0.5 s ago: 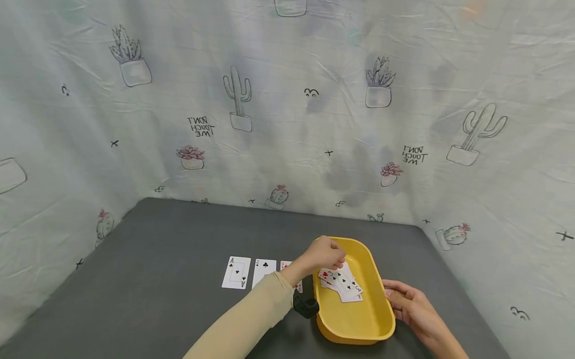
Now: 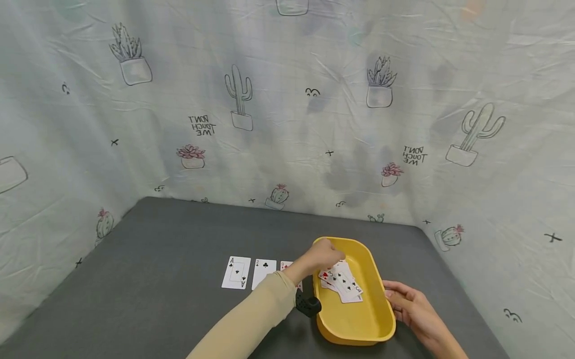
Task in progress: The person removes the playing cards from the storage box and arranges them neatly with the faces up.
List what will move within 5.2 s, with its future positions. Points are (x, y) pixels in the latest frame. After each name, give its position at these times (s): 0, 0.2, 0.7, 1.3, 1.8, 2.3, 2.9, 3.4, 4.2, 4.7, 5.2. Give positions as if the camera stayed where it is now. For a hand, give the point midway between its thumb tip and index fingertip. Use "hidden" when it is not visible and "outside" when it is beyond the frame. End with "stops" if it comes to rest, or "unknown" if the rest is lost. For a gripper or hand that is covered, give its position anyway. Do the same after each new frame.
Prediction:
black three playing card: (345, 281) (345, 282) (356, 307) (358, 313) (362, 316) (367, 310) (368, 313) (369, 301) (330, 280) (233, 263) (212, 265)
five of hearts playing card: (328, 276) (328, 276) (355, 285) (348, 283) stops
left hand: (335, 261) (337, 263) (349, 278) (353, 283) (345, 282) (355, 293) (367, 304) (364, 295) (324, 271) (227, 253) (204, 256)

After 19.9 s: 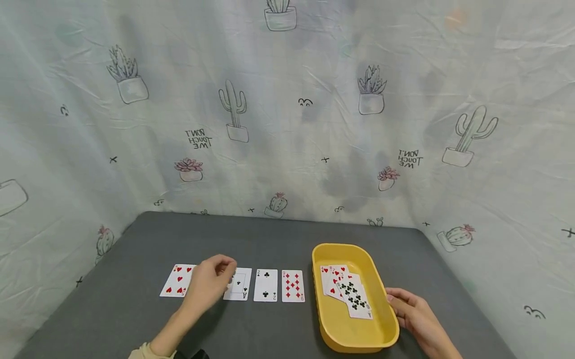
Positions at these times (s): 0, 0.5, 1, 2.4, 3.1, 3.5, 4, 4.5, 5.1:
ten of clubs playing card: (351, 293) (351, 293) (351, 293) (364, 297) (366, 303) (368, 302) (367, 301) (366, 293) (293, 261)
left hand: (231, 268) (323, 287) (359, 281) (352, 279) (363, 303) (365, 305) (365, 304) (361, 297) (282, 263)

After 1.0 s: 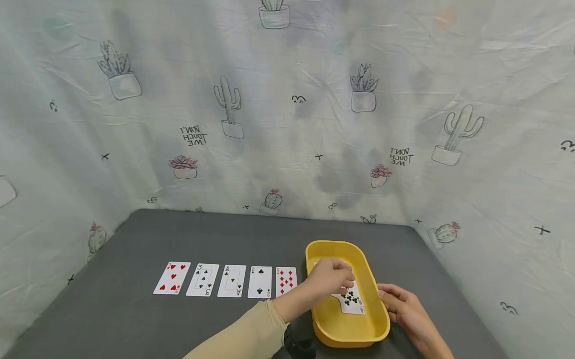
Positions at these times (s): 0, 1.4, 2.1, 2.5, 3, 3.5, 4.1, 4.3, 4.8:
ten of clubs playing card: (349, 296) (356, 292) (358, 298) (360, 296) (359, 296) (358, 288) (287, 257) (234, 250) (151, 259)
left hand: (352, 276) (345, 274) (355, 298) (357, 300) (358, 298) (353, 292) (275, 258) (220, 253) (134, 261)

